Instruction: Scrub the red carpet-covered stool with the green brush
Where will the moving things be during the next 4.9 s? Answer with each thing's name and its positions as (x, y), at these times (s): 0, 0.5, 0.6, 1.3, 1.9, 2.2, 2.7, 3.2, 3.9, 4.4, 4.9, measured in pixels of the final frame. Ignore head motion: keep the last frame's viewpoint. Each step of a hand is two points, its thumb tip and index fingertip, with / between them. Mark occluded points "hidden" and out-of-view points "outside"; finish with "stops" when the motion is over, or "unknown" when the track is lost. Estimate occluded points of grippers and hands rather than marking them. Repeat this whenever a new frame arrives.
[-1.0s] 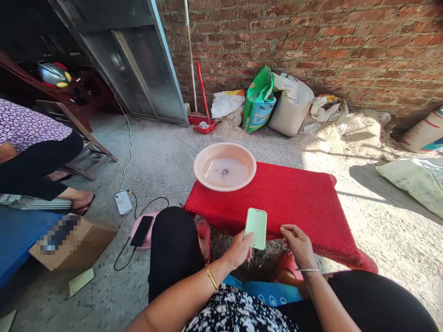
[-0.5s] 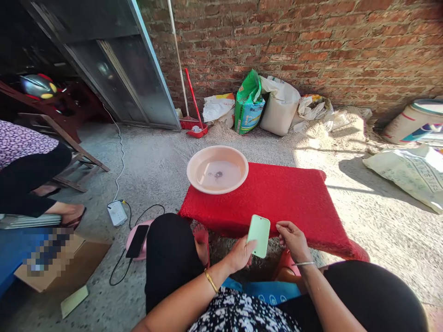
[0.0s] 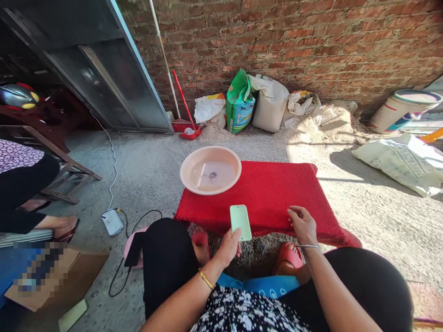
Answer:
light green scrub brush: (240, 222) (223, 214) (244, 224) (254, 232) (255, 232) (228, 214) (248, 227) (263, 244) (255, 233) (260, 240) (239, 222)
left hand: (241, 230)/(242, 238) (227, 220)/(231, 232) (245, 230)/(245, 239) (252, 237)/(252, 244) (252, 237)/(252, 244) (231, 222)/(235, 232) (245, 233)/(247, 242) (257, 244)/(256, 249) (250, 236)/(250, 241) (256, 242)/(255, 248) (241, 228)/(241, 237)
right hand: (288, 208)/(289, 208) (282, 209)/(281, 209) stops

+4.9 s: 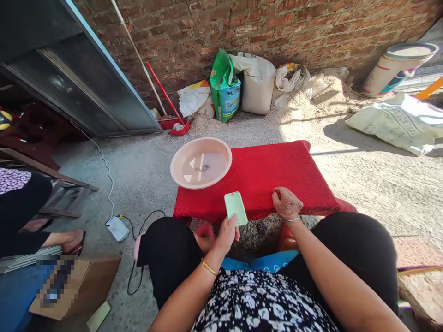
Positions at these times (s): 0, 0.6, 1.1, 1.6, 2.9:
light green scrub brush: (235, 208) (239, 208) (224, 201) (229, 203) (228, 204)
left hand: (237, 214)/(239, 222) (241, 214)/(244, 223) (227, 206)/(231, 217) (230, 209)/(234, 219) (231, 209)/(235, 219)

